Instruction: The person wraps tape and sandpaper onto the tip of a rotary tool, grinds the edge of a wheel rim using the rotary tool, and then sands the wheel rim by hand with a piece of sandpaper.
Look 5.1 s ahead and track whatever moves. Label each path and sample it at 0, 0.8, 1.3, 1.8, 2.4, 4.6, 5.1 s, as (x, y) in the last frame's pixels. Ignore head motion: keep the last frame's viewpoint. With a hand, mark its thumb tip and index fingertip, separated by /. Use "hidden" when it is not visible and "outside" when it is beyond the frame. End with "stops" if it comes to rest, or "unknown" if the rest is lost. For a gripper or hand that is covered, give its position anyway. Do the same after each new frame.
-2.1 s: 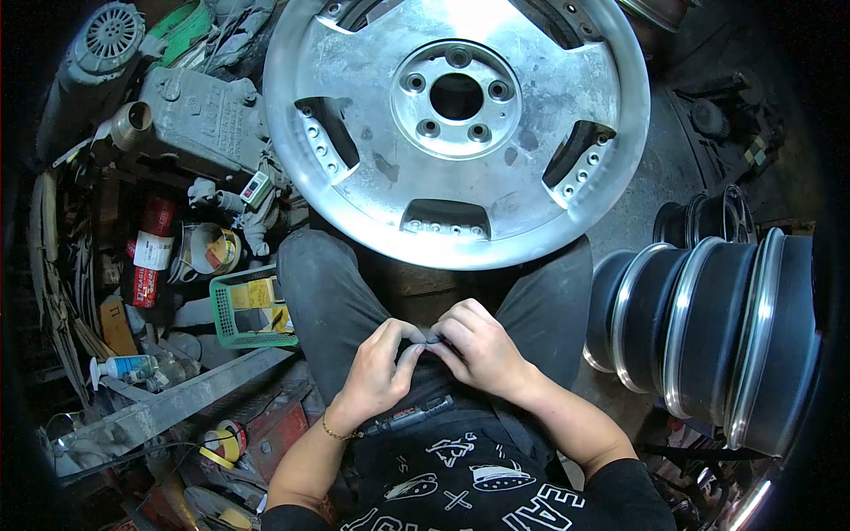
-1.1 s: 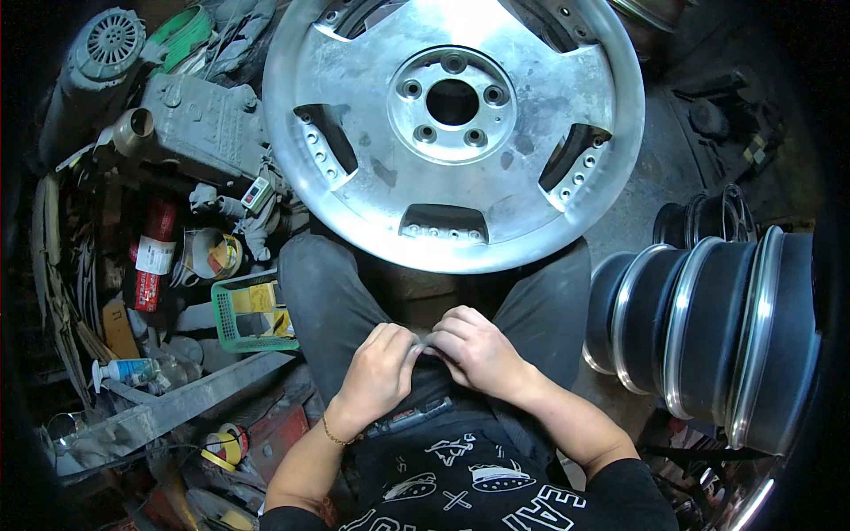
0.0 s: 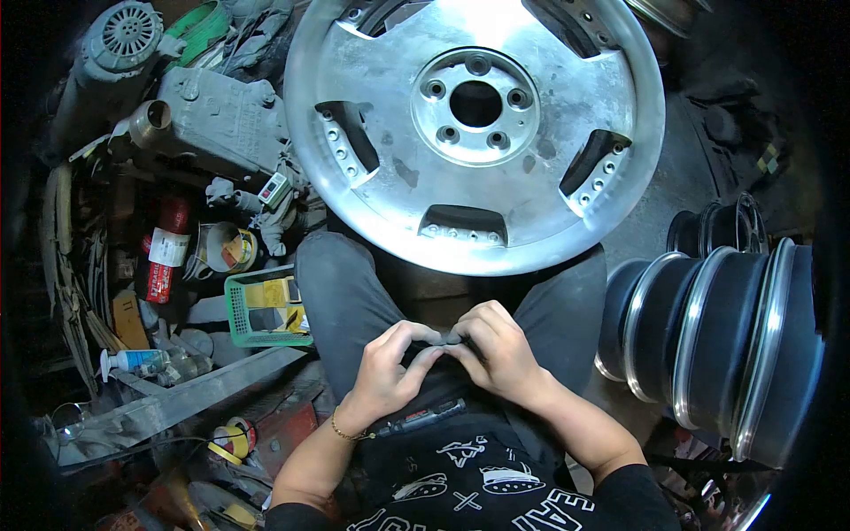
black pen-style rotary tool: (425, 418) (425, 418) (425, 418) (425, 418) (425, 418) hidden (514, 364)
left hand: (435, 349)/(433, 339) (439, 352)/(433, 345) (438, 354)/(434, 347) (443, 357)/(433, 349) (439, 355)/(434, 349) (341, 216)/(335, 178) (431, 313)/(429, 301)
right hand: (450, 349)/(458, 336) (452, 352)/(454, 339) (453, 353)/(455, 340) (452, 357)/(450, 343) (452, 358)/(450, 347) (489, 337)/(493, 297) (492, 362)/(485, 333)

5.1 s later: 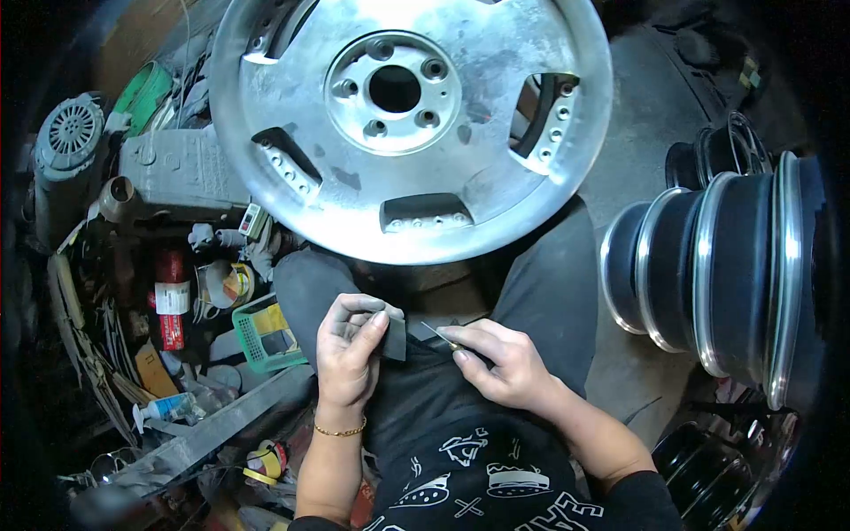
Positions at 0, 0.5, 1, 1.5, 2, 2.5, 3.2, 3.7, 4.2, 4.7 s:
small gray piece of sandpaper: (394, 339) (397, 345) (406, 353) (400, 354) (383, 352) (387, 356) (393, 356) (409, 363) (424, 369) (431, 367)
left hand: (382, 317)/(378, 305) (390, 325)/(385, 316) (399, 340)/(397, 330) (393, 339)/(391, 329) (380, 329)/(379, 310) (383, 331)/(384, 318) (386, 333)/(381, 320) (402, 343)/(397, 325) (415, 363)/(398, 328) (424, 368)/(419, 360)
right hand: (459, 356)/(444, 327) (446, 359)/(433, 335) (442, 367)/(436, 345) (442, 366)/(434, 347) (438, 369)/(430, 347) (438, 365)/(429, 344) (440, 362)/(432, 344) (437, 367)/(431, 347) (438, 373)/(437, 360) (437, 377)/(438, 365)

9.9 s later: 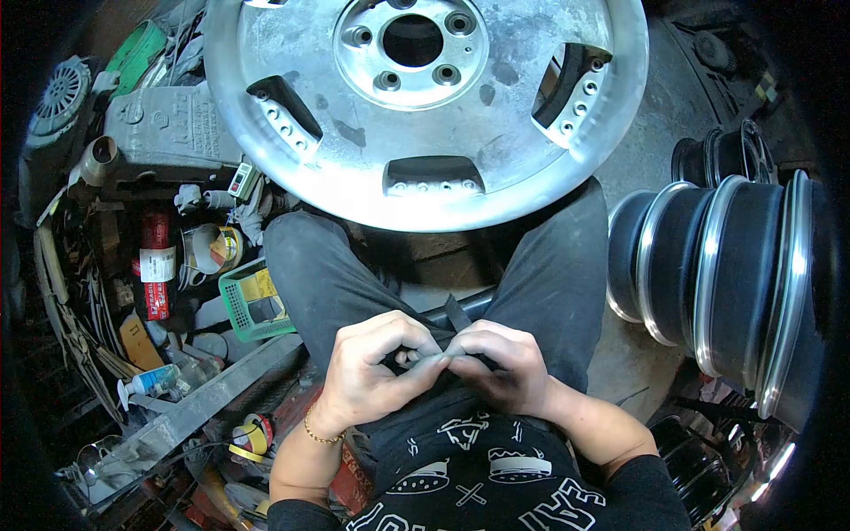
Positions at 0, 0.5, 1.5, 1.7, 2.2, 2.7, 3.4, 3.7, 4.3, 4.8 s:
left hand: (439, 360)/(429, 352) (442, 358)/(433, 351) (438, 354)/(441, 341) (439, 354)/(445, 340) (440, 355)/(440, 348) stops

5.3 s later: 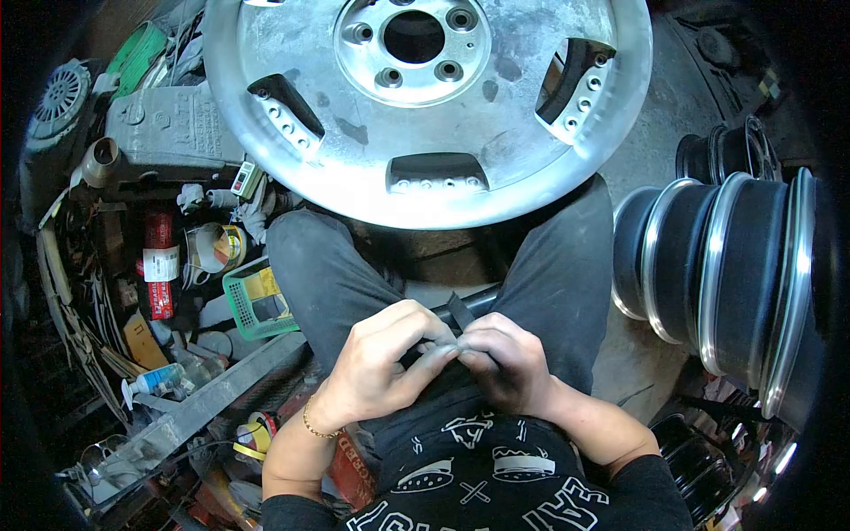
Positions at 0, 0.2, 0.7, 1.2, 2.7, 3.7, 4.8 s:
small gray piece of sandpaper: (454, 344) (451, 342) (459, 339) (462, 335) (462, 329) (462, 326) (469, 325)
black pen-style rotary tool: (489, 360) (491, 359) (494, 356) (490, 351) (493, 354) (492, 352) (498, 343)
left hand: (449, 353)/(441, 345) (444, 351)/(436, 343) (453, 349)/(440, 335) (447, 343)/(444, 333) (450, 339)/(448, 324) (454, 336)/(450, 322) (465, 330)/(457, 318)
right hand: (462, 356)/(462, 343) (457, 362)/(461, 341) (461, 353)/(465, 341) (463, 351)/(470, 332) (466, 342)/(464, 330) stops

